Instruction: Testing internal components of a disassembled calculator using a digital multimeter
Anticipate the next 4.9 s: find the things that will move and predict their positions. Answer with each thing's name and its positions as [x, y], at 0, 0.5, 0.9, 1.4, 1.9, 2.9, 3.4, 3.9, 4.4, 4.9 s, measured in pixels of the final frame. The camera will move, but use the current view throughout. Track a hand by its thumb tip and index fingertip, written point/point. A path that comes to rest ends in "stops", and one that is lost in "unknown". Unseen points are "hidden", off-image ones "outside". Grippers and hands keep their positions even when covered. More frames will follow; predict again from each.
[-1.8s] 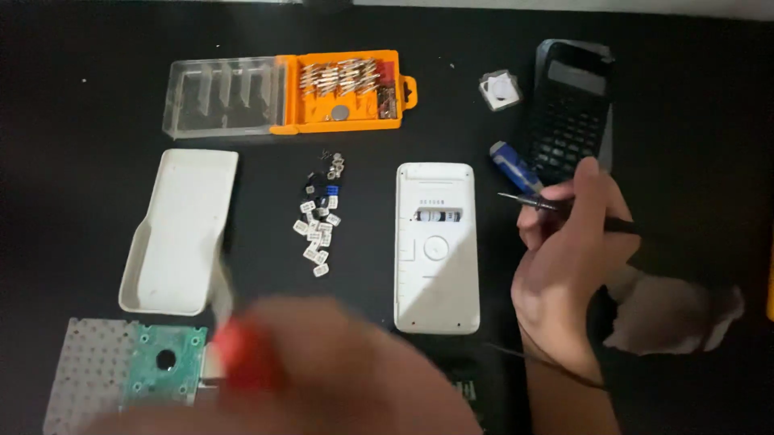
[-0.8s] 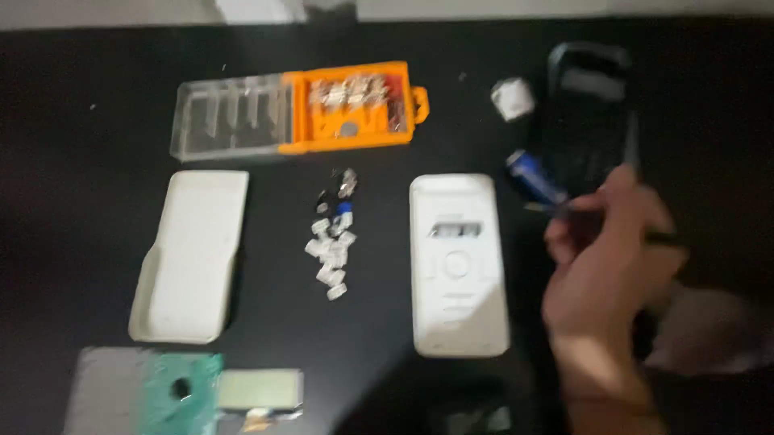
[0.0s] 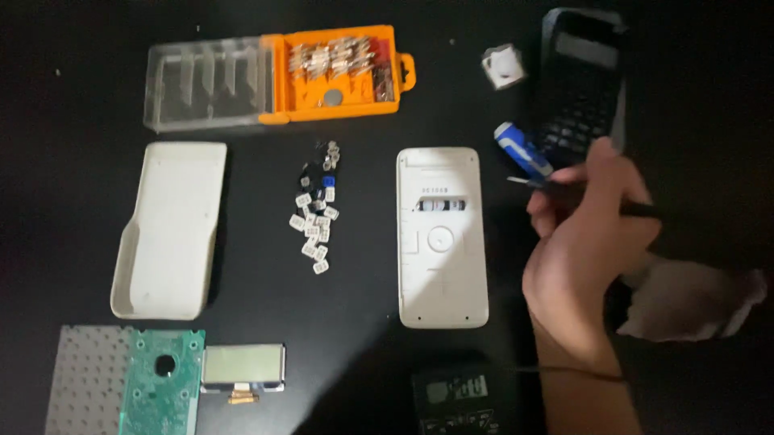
red multimeter probe: hidden [257, 283] [339, 225] [326, 200] [333, 188] stops
black multimeter probe: [599, 201] [595, 197] [578, 196] [541, 192] [538, 184] [526, 181] stops
right hand: [607, 145]/[571, 185] [609, 145]/[569, 184] [583, 145]/[547, 187] [535, 138]/[498, 193] [535, 127]/[505, 189] [521, 125]/[494, 186] [515, 125]/[489, 188] [514, 124]/[486, 187] [512, 123]/[485, 187] [508, 124]/[484, 187]

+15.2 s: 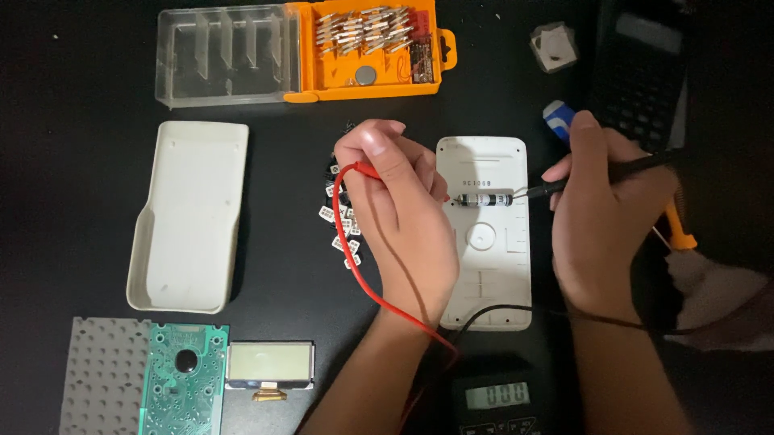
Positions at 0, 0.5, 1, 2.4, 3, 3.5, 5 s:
red multimeter probe: [393, 179] [392, 179] [388, 179] outside outside outside [474, 429]
black multimeter probe: [596, 176] [596, 176] [598, 176] [651, 195] [672, 185] [652, 232] [657, 173]
black digital multimeter: [498, 408] [498, 408] [498, 408] outside outside outside [517, 411]
left hand: [368, 137]/[399, 138] [367, 138]/[399, 138] [362, 135]/[397, 136] outside/[501, 418] outside outside [520, 392]/[480, 378]
right hand: [585, 114]/[547, 181] [585, 114]/[549, 178] [586, 111]/[550, 177] [662, 135]/[584, 189] [688, 121]/[601, 182] [660, 168]/[576, 222] [667, 112]/[601, 166]

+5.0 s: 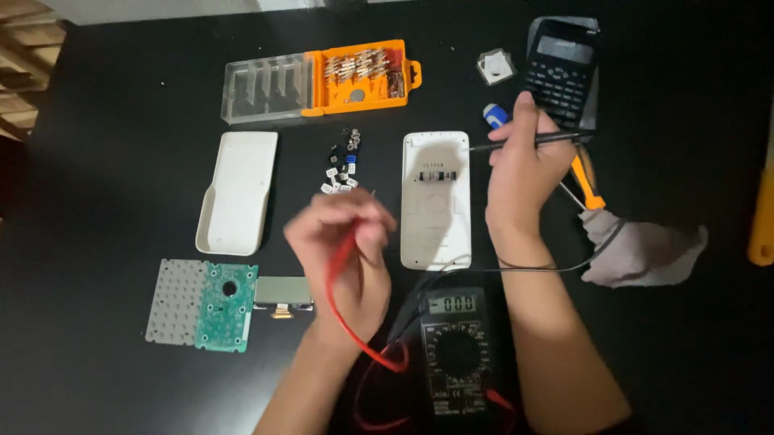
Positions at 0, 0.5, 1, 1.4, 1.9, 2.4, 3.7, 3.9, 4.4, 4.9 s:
red multimeter probe: [347, 242] [346, 155] [353, 148] stops
black multimeter probe: [530, 141] [507, 142] [506, 149] stops
left hand: [370, 224]/[352, 218] [325, 134]/[330, 121] [334, 125]/[362, 132] stops
right hand: [527, 99]/[494, 139] [496, 103]/[475, 147] [494, 111]/[476, 155] [491, 115]/[474, 159] [486, 115]/[471, 156] stops

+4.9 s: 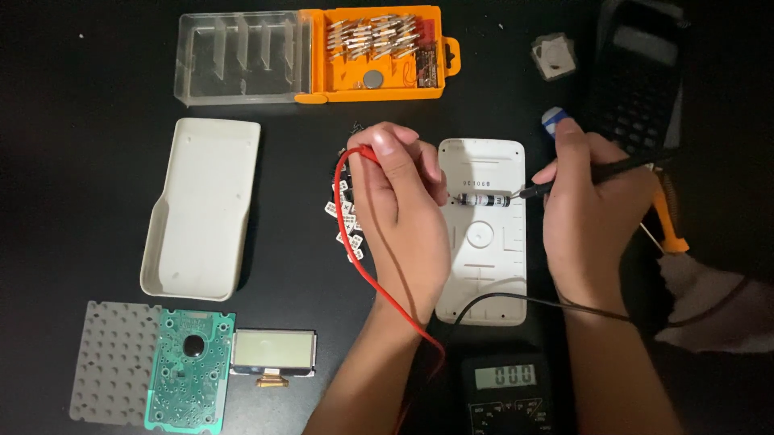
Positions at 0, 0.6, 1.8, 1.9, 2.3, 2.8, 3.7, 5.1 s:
right hand: [565, 125]/[537, 181] [570, 125]/[541, 182] [548, 141]/[528, 199] [552, 139]/[529, 199] [562, 130]/[539, 194] [565, 125]/[540, 188] stops

